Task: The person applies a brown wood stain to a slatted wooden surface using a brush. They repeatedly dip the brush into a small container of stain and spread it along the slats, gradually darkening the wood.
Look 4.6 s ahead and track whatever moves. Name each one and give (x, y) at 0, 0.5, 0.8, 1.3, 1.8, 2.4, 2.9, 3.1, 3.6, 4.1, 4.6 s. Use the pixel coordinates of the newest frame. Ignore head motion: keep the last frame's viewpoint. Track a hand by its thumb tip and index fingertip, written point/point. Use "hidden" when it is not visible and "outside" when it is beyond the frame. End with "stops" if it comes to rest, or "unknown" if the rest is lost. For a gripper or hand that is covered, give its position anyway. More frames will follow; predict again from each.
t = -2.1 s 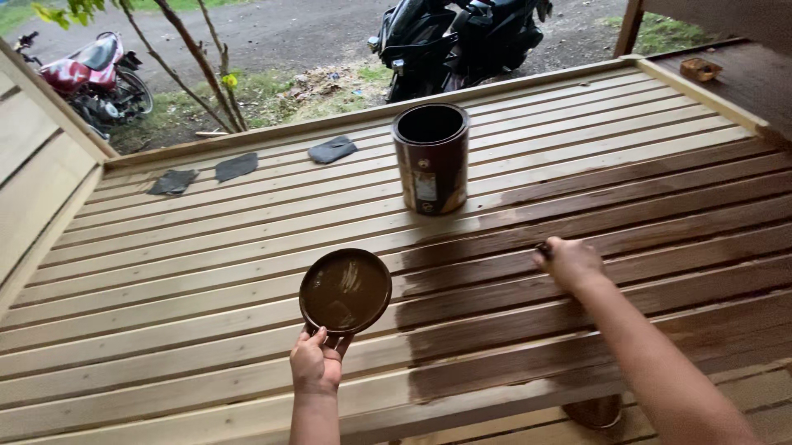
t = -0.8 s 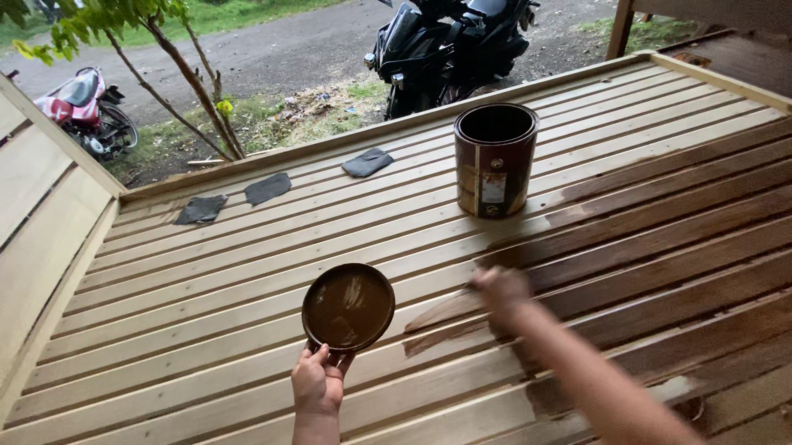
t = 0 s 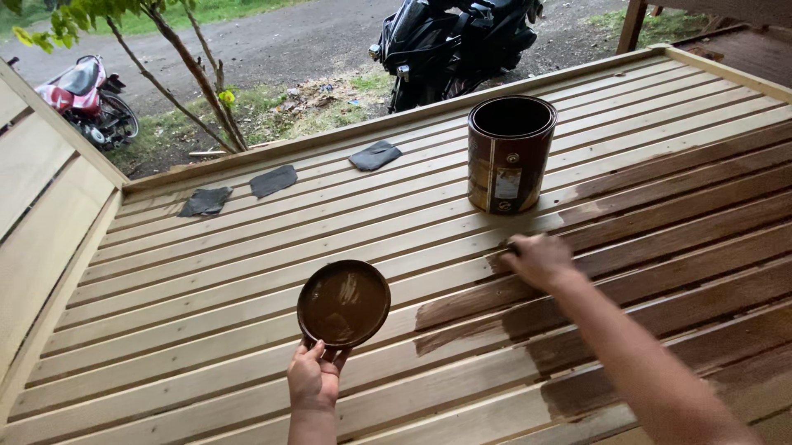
round can lid with brown stain: (343, 304) (327, 304) (337, 300) (331, 300) (379, 300) (412, 305) (425, 309) (427, 311) (426, 313) (389, 318) (360, 327)
paintbrush: (511, 252) (427, 307) (542, 250) (406, 304) (528, 254) (435, 331) (439, 321) (457, 333) (442, 340) (472, 338) (509, 324)
left hand: (319, 342)/(317, 325) (302, 343)/(300, 327) (312, 337)/(310, 319) (307, 338)/(306, 320) (354, 331)/(352, 316) (391, 333)/(388, 318) (401, 335)/(403, 317) (399, 336)/(401, 318) (397, 339)/(400, 321) (362, 352)/(361, 332) (333, 365)/(333, 344)
right hand: (501, 258)/(515, 258) (421, 294)/(423, 296) (532, 246)/(543, 242) (398, 297)/(406, 304) (519, 247)/(529, 253) (425, 345)/(438, 337) (440, 335)/(436, 323) (463, 346)/(454, 337) (454, 357)/(447, 346) (468, 341)/(473, 345) (516, 296)/(516, 314)

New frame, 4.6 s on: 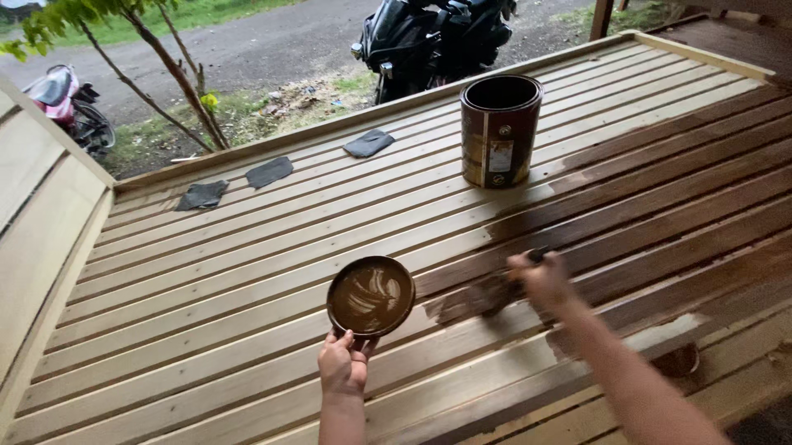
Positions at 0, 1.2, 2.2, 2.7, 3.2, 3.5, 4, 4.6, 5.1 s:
round can lid with brown stain: (370, 297) (352, 299) (349, 293) (358, 288) (355, 285) (362, 280) (368, 275) (420, 257) (397, 273)
paintbrush: (512, 279) (464, 296) (438, 299) (498, 259) (447, 294) (521, 259) (464, 285) (608, 226) (558, 247)
left hand: (348, 332)/(345, 314) (329, 334)/(326, 318) (327, 329)/(322, 312) (336, 323)/(331, 305) (334, 319)/(329, 305) (340, 314)/(337, 299) (346, 309)/(343, 296) (403, 290)/(398, 275) (382, 311)/(372, 295)
right hand: (517, 253)/(518, 270) (456, 277)/(470, 295) (432, 298)/(453, 297) (497, 246)/(494, 249) (445, 296)/(446, 295) (521, 249)/(522, 250) (458, 276)/(459, 280) (609, 215)/(609, 219) (549, 236)/(559, 239)

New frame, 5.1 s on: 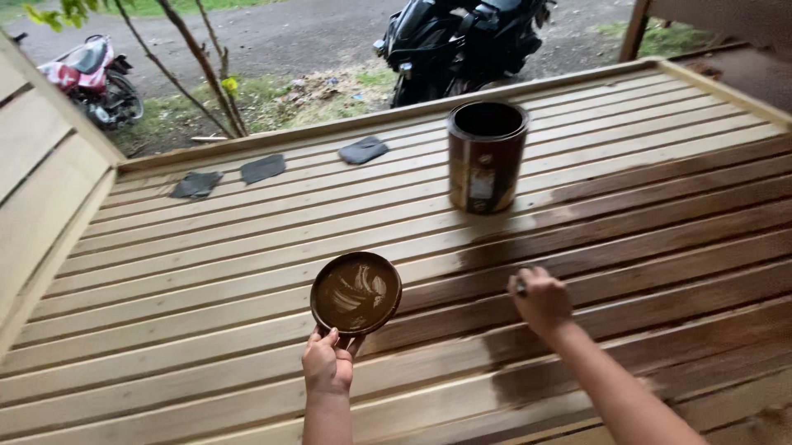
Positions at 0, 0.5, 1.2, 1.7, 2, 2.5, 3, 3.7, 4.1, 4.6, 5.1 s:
round can lid with brown stain: (355, 293) (266, 329) (258, 327) (322, 331) (364, 328) (390, 334) (389, 331) (403, 334) (402, 337) (401, 342) (383, 344)
paintbrush: (521, 287) (330, 326) (327, 336) (356, 316) (355, 346) (382, 329) (378, 360) (423, 342) (423, 374) (421, 382) (526, 356)
left hand: (333, 330)/(328, 312) (231, 365)/(237, 347) (226, 365)/(228, 346) (286, 360)/(293, 341) (334, 354)/(339, 337) (351, 353)/(359, 333) (349, 349)/(358, 328) (366, 353)/(371, 333) (368, 360)/(373, 340) (370, 364)/(374, 341) (347, 371)/(351, 350)
right hand: (513, 275)/(524, 279) (329, 311)/(334, 316) (327, 329)/(335, 329) (351, 326)/(361, 314) (335, 371)/(350, 358) (377, 348)/(386, 319) (393, 397)/(381, 366) (420, 357)/(424, 342) (417, 399)/(422, 377) (414, 414)/(424, 388) (537, 334)/(539, 342)

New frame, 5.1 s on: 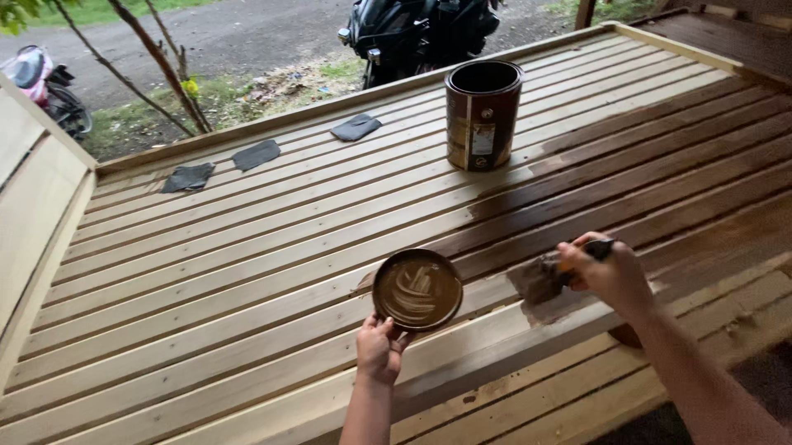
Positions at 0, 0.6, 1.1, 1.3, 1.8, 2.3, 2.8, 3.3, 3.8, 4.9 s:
round can lid with brown stain: (417, 290) (371, 289) (370, 292) (345, 290) (340, 295) (325, 297) (328, 300) (350, 283) (418, 255) (457, 242)
paintbrush: (557, 269) (463, 321) (448, 323) (405, 339) (522, 284) (427, 338) (439, 330) (468, 318) (653, 241) (674, 239)
left hand: (388, 319)/(388, 301) (340, 324)/(342, 305) (342, 328)/(340, 308) (321, 330)/(317, 310) (315, 332)/(313, 312) (299, 337)/(297, 316) (302, 338)/(300, 318) (323, 320)/(323, 300) (394, 287)/(392, 270) (432, 271)/(431, 257)
right hand: (566, 247)/(567, 257) (456, 303)/(461, 301) (455, 302)/(472, 320) (402, 318)/(412, 327) (513, 268)/(523, 275) (427, 311)/(430, 308) (438, 312)/(458, 331) (470, 295)/(475, 295) (641, 221)/(647, 216) (672, 221)/(680, 220)

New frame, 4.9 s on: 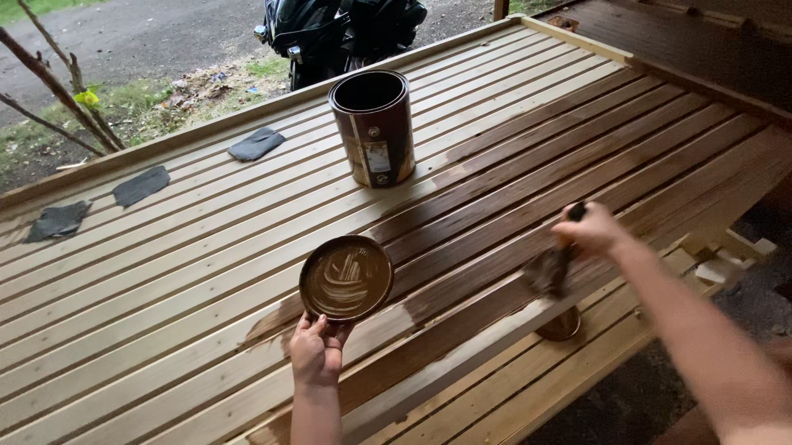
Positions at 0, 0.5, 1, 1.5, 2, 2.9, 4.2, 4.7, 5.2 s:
round can lid with brown stain: (346, 278) (349, 278) (282, 315) (199, 351) (272, 308) (410, 235) (295, 289) (431, 236) (459, 222)
paintbrush: (558, 253) (557, 229) (379, 318) (253, 417) (354, 363) (624, 203) (363, 362) (593, 240) (632, 209)
left hand: (318, 316)/(320, 298) (324, 319)/(322, 298) (256, 361)/(257, 339) (163, 403)/(168, 374) (241, 355)/(240, 331) (390, 272)/(385, 254) (263, 329)/(266, 307) (406, 269)/(406, 252) (436, 254)/(431, 237)
right hand: (556, 235)/(563, 234) (555, 235)/(564, 226) (375, 324)/(386, 324) (221, 414)/(235, 400) (340, 342)/(350, 342) (604, 182)/(614, 181) (348, 355)/(365, 348) (596, 226)/(603, 226) (624, 201)/(626, 201)

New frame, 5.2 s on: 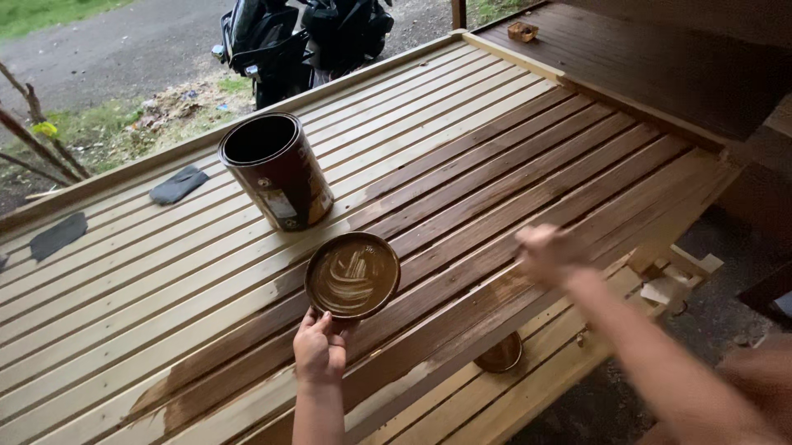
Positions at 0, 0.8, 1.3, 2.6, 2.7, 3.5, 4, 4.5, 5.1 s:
round can lid with brown stain: (353, 276) (384, 270) (394, 265) (401, 255) (402, 253) (397, 250) (392, 244) (384, 247) (380, 243)
paintbrush: (530, 256) (412, 291) (519, 258) (538, 245) (514, 263) (544, 234) (472, 256) (494, 243) (521, 229)
left hand: (324, 314)/(322, 294) (354, 296)/(358, 281) (361, 292)/(366, 277) (370, 285)/(375, 268) (370, 283)/(377, 267) (367, 281)/(371, 264) (363, 274)/(367, 259) (355, 279)/(357, 262) (354, 276)/(354, 258)
right hand: (522, 247)/(525, 246) (417, 304)/(416, 301) (496, 250)/(507, 257) (527, 224)/(539, 238) (501, 243)/(511, 258) (539, 212)/(545, 223) (462, 231)/(476, 242) (487, 226)/(494, 236) (521, 197)/(530, 204)

